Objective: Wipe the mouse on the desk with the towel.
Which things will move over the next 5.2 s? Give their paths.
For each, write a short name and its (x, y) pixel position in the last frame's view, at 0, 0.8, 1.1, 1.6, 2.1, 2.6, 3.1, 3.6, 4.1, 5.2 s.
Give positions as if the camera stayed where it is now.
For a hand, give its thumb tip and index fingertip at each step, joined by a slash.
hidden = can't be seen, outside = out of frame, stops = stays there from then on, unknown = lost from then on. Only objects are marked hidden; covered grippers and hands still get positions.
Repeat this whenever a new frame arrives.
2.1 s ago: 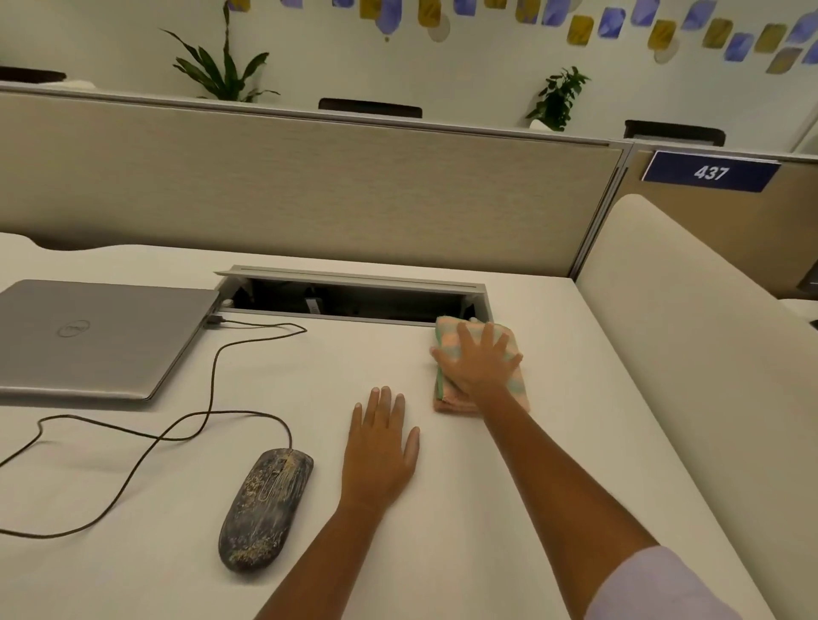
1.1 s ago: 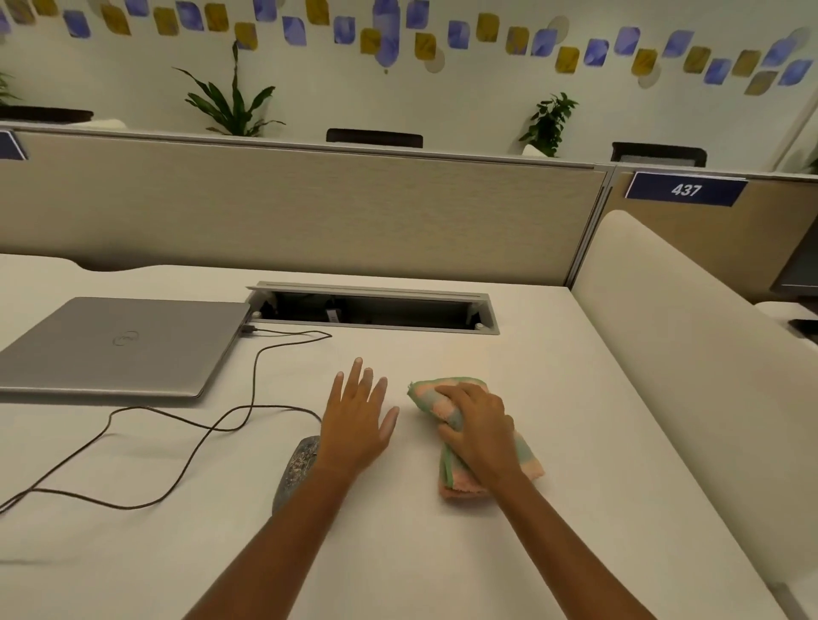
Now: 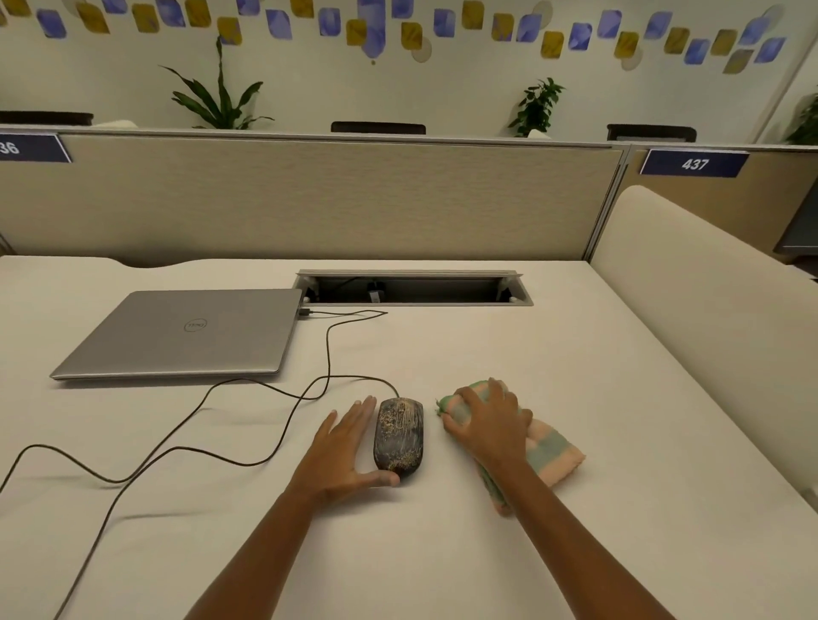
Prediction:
green and peach striped towel: (514, 444) (473, 451) (474, 448) (457, 456) (455, 434) (456, 459) (456, 445) (466, 463) (455, 457) (448, 451)
right hand: (444, 413)/(459, 390) (407, 451)/(406, 413) (407, 434)/(407, 402) (410, 471)/(405, 421) (408, 388)/(423, 370) (420, 473)/(409, 427) (412, 425)/(415, 392) (430, 453)/(423, 411) (421, 450)/(413, 409) (394, 474)/(398, 445)

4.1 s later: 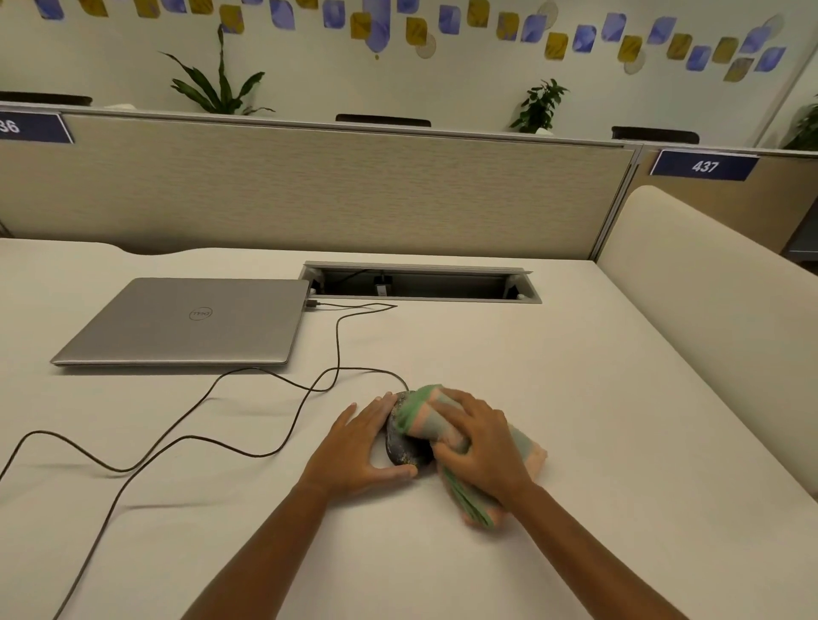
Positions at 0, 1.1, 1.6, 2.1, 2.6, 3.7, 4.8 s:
green and peach striped towel: (470, 453) (465, 446) (462, 416) (461, 444) (454, 413) (448, 424) (449, 416)
left hand: (420, 472)/(400, 389) (420, 473)/(402, 389) (420, 473)/(399, 387) (414, 468)/(399, 391) (419, 471)/(399, 387) (420, 472)/(383, 375) (422, 464)/(376, 360)
right hand: (436, 445)/(426, 403) (410, 468)/(413, 439) (413, 371)/(418, 365) (397, 470)/(392, 434) (397, 373)/(415, 362) (390, 390)/(397, 366) (390, 374)/(402, 372)

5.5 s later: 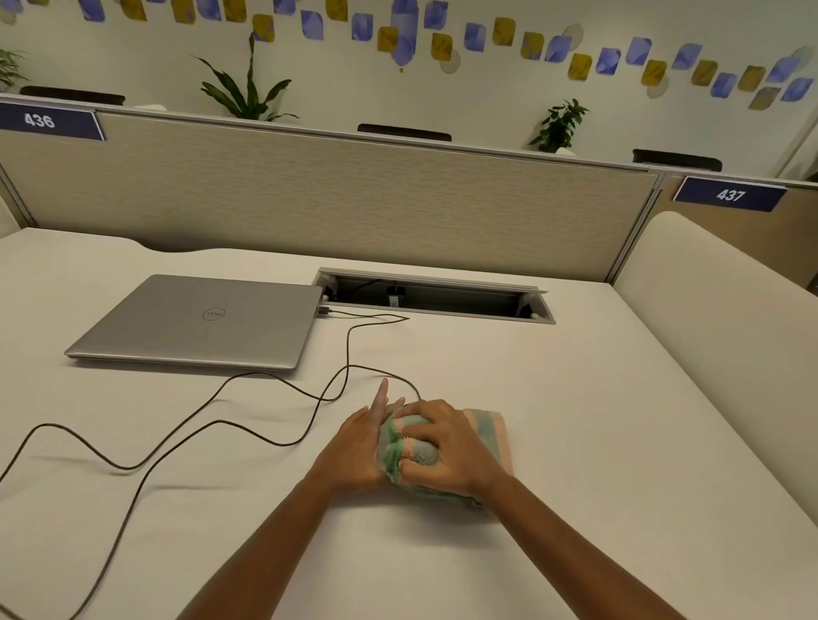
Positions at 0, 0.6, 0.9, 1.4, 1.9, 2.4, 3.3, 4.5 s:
green and peach striped towel: (445, 451) (496, 474) (499, 456) (503, 485) (520, 475) (490, 444) (475, 445) (473, 456)
left hand: (427, 481)/(394, 378) (426, 486)/(400, 385) (426, 487)/(401, 386) (426, 484)/(403, 389) stops
right hand: (394, 461)/(387, 447) (444, 456)/(430, 442) (444, 403)/(451, 398) (438, 455)/(436, 429) (467, 421)/(471, 406) (434, 431)/(432, 391) (430, 398)/(434, 376) (452, 436)/(427, 405)

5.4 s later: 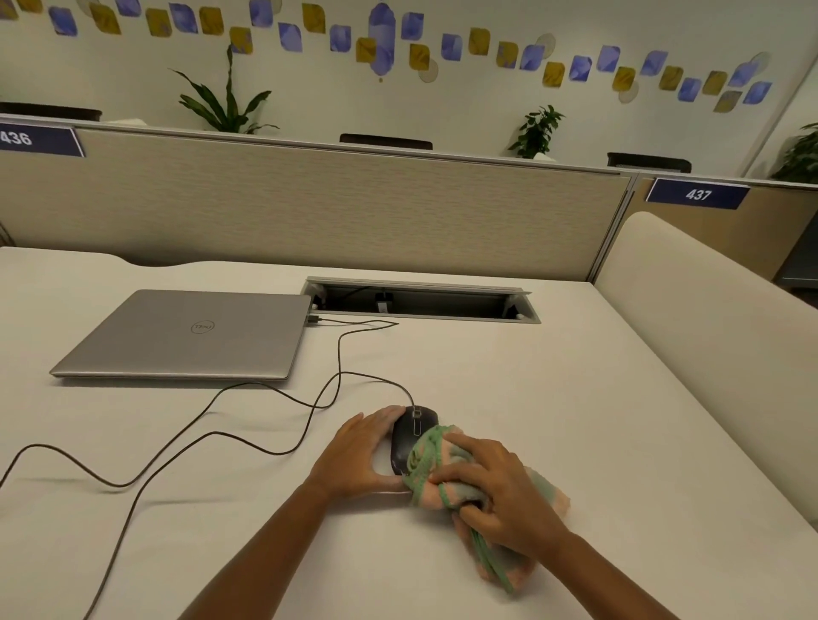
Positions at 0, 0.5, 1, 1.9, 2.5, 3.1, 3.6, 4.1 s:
green and peach striped towel: (486, 501) (465, 464) (479, 490) (509, 502) (490, 511) (463, 476) (507, 481) (435, 441)
left hand: (422, 486)/(409, 408) (420, 483)/(408, 408) (417, 489)/(407, 408) (413, 488)/(404, 408) (415, 487)/(403, 407) (415, 485)/(406, 407) (416, 488)/(407, 409) (422, 490)/(397, 388)
right hand: (461, 506)/(429, 471) (432, 444)/(408, 402) (462, 460)/(435, 434) (476, 458)/(458, 450) (463, 472)/(444, 470) (427, 454)/(434, 413) (468, 468)/(452, 421) (389, 434)/(398, 398)

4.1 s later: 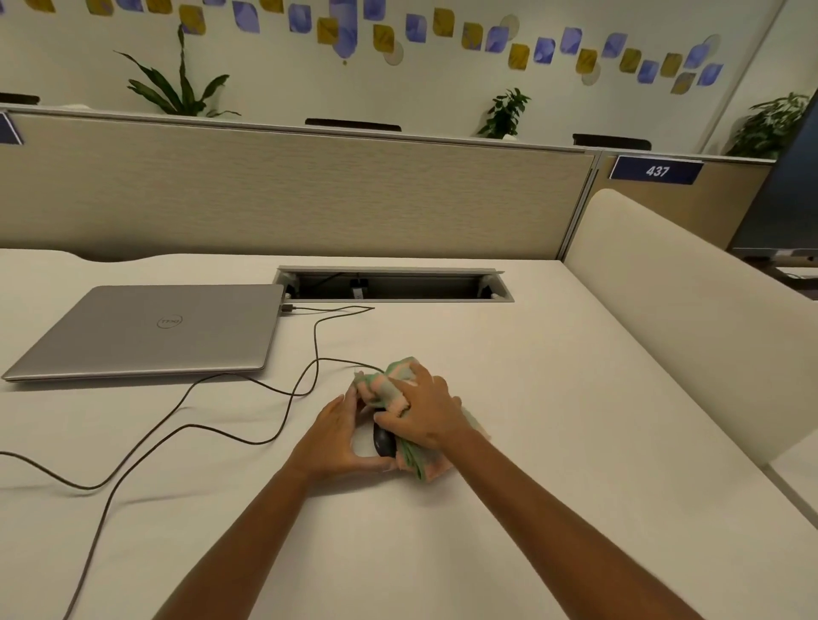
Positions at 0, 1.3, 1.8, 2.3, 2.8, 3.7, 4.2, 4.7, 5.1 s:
green and peach striped towel: (415, 419) (417, 414) (423, 418) (421, 442) (431, 459) (417, 472) (454, 470) (429, 424) (432, 432)
black wired mouse: (389, 427) (391, 427) (391, 437) (391, 432) (390, 427) (400, 425) (398, 434) stops
left hand: (404, 466)/(376, 370) (399, 460)/(348, 361) (399, 460)/(351, 362) (399, 461)/(360, 366) (402, 471)/(380, 377) (393, 484)/(378, 378) (394, 481)/(379, 379) (404, 467)/(375, 375) (401, 465)/(358, 375)
right hand: (370, 415)/(377, 380) (367, 395)/(383, 365) (363, 416)/(376, 377) (373, 443)/(376, 391) (400, 466)/(384, 413) (397, 482)/(382, 391) (430, 475)/(405, 398) (388, 403)/(393, 359) (397, 452)/(377, 420)

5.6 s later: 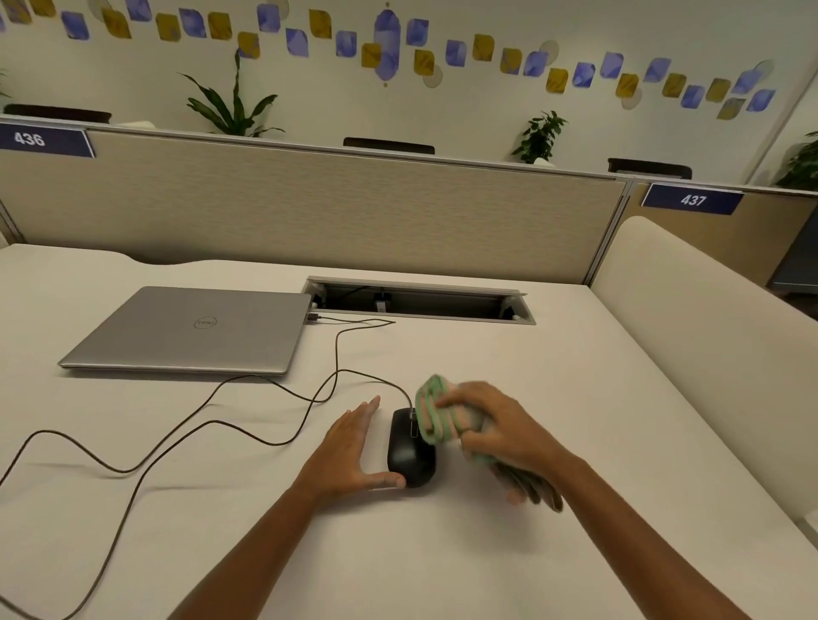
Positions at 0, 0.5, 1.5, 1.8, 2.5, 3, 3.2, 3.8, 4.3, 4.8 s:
green and peach striped towel: (481, 437) (437, 438) (469, 404) (446, 420) (490, 521) (462, 434) (452, 454) (504, 507) (422, 459) (524, 512)
left hand: (409, 483)/(379, 393) (409, 481)/(376, 395) (408, 483)/(405, 415) (407, 480)/(402, 410) (406, 481)/(402, 417) (406, 482)/(403, 417) (405, 482)/(401, 415) (404, 484)/(403, 416) (404, 474)/(389, 412) (404, 485)/(400, 411)
right hand: (461, 440)/(432, 401) (371, 416)/(387, 396) (450, 342)/(457, 343) (404, 401)/(420, 383) (474, 531)/(438, 488) (431, 397)/(442, 384) (420, 419)/(435, 404) (462, 483)/(455, 445) (405, 450)/(404, 408) (497, 481)/(491, 443)

